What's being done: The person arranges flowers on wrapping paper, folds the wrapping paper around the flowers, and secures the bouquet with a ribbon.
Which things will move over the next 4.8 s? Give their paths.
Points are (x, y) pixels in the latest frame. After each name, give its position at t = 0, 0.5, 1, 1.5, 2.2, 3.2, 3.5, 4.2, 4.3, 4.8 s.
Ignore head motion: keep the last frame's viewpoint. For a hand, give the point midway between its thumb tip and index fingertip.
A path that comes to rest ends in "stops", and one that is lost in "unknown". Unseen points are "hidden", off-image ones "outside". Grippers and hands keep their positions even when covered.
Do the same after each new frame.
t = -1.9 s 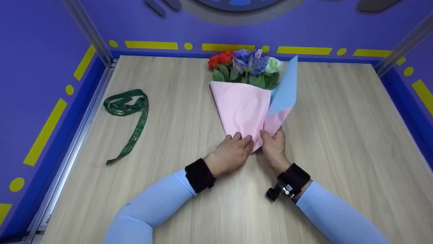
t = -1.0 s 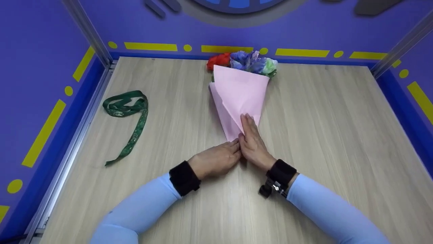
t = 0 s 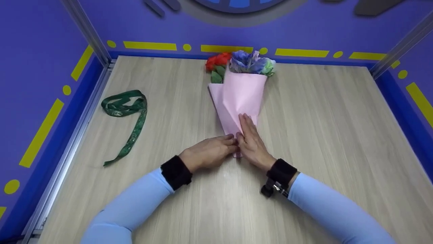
left hand: (236, 154) (220, 133) (209, 118) (210, 118) (211, 120) (232, 128) (252, 154) (253, 160) (252, 161) (250, 164)
right hand: (242, 127) (236, 133) (244, 144) (251, 150) (255, 156) (254, 162) (255, 162) (257, 144) (257, 143) (260, 131)

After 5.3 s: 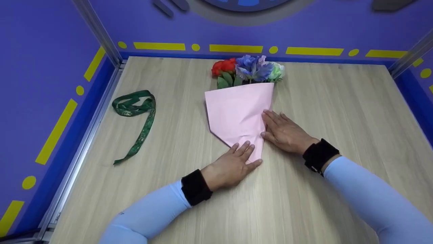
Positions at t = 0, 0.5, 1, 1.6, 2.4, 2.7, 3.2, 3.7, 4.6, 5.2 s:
right hand: (266, 127) (266, 121) (266, 117) (267, 116) (268, 108) unknown

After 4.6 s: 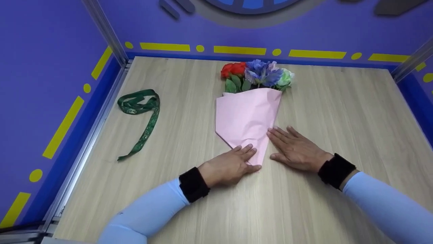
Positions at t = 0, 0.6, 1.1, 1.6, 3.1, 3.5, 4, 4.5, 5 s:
right hand: (272, 150) (279, 130) (274, 144) (283, 120) (282, 108) (286, 103) (268, 148) (272, 140) (282, 118)

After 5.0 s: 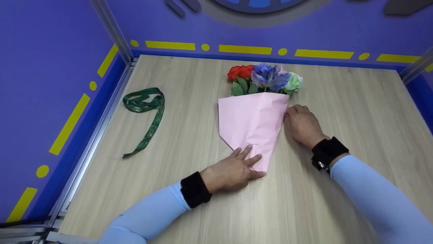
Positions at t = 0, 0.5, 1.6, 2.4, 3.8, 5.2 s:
left hand: (260, 178) (258, 178) (250, 171) (224, 151) (243, 126) (260, 171)
right hand: (287, 119) (254, 119) (256, 184) unknown

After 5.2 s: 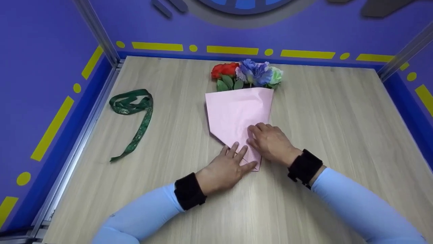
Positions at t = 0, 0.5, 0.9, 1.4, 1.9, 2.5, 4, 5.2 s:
right hand: (252, 137) (245, 112) (247, 111) (263, 172) (268, 159) (268, 164) (271, 111) (267, 101)

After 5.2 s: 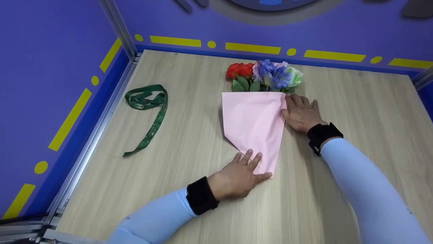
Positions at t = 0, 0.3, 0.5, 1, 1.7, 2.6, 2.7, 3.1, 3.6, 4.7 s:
flower bouquet in pink wrapping paper: (256, 113) (257, 113) (257, 112) (257, 113) (265, 113) (265, 113) (266, 113) (267, 113) (288, 110) (346, 113)
left hand: (264, 181) (265, 181) (265, 181) (265, 180) (266, 159) (251, 147) stops
right hand: (286, 105) (287, 103) (289, 99) (295, 100) (298, 121) (260, 136) (259, 136) (261, 136) (284, 134) (337, 135)

